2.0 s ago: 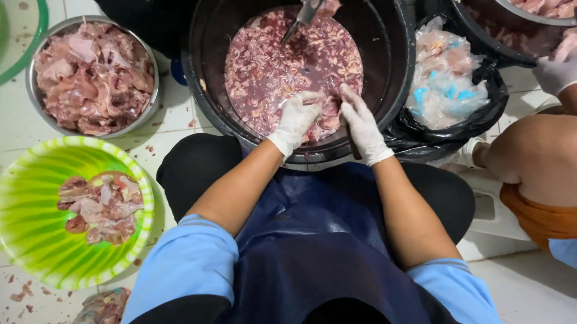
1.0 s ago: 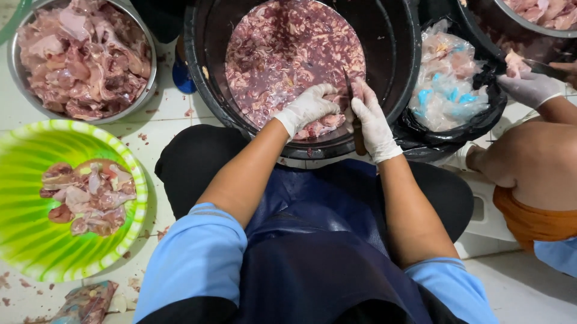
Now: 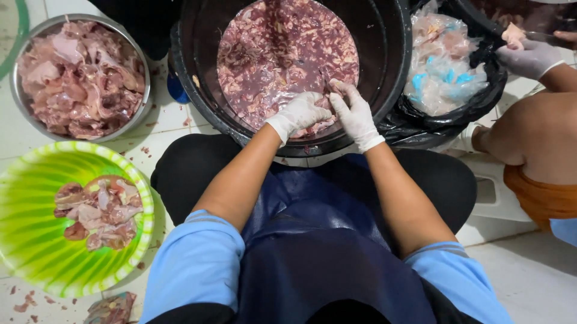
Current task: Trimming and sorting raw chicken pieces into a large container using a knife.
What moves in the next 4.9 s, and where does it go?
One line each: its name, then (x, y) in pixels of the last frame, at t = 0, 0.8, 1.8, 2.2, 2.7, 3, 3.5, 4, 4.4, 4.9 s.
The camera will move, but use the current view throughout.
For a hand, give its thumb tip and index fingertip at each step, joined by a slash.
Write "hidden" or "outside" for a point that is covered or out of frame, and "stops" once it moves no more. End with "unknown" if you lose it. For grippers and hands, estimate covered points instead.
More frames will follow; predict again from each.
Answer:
wooden-handled knife: (335, 101) hidden hidden (327, 95) (345, 112) (341, 99) (327, 93) (349, 89) (360, 96) (366, 114)
left hand: (338, 122)/(335, 107) (334, 116)/(330, 110) (332, 110)/(329, 108) (329, 112)/(323, 109) (326, 106)/(320, 96) (326, 106)/(322, 106) (324, 110)/(320, 106) (326, 104)/(320, 95) (323, 102)/(317, 94) (321, 102)/(316, 94)
right hand: (329, 95)/(331, 82) (332, 106)/(336, 85) (335, 102)/(334, 80) (324, 100)/(326, 76) (341, 83)/(338, 85) (337, 78)/(334, 89) (324, 89)/(328, 80) (346, 76)/(349, 75) (359, 78)/(356, 84) (366, 85)/(367, 91)

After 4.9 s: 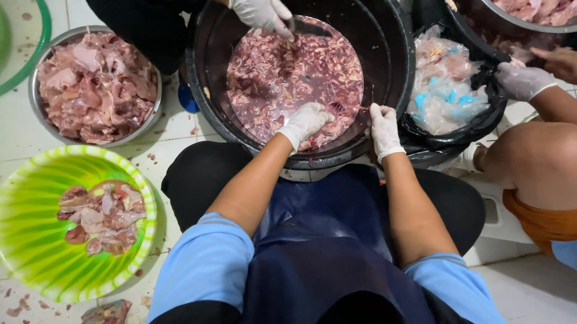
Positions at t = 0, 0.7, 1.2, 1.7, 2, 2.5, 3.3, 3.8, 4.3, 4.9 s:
wooden-handled knife: (372, 131) (353, 137) (352, 140) (333, 115) (333, 115) (348, 139) (330, 147) (342, 134) (333, 136) (320, 135)
raw chicken piece: (323, 131) (332, 130) (331, 131) (331, 132) (331, 133) (332, 130) (326, 124) (324, 126) (312, 132) (311, 130)
left hand: (330, 118)/(324, 110) (338, 125)/(331, 115) (351, 124)/(341, 114) (335, 123)/(328, 119) (329, 125)/(323, 112) (329, 125)/(325, 107) (325, 125)/(323, 120) (311, 131)/(307, 126) (300, 127)/(300, 123) (305, 122)/(307, 115)
right hand: (373, 103)/(374, 108) (347, 111)/(344, 108) (341, 114)/(341, 112) (331, 118)/(335, 118) (329, 116)/(335, 119) (337, 112)/(337, 122) (320, 108)/(323, 116) (344, 108)/(341, 120) (329, 113)/(328, 128) (324, 115)/(317, 130)

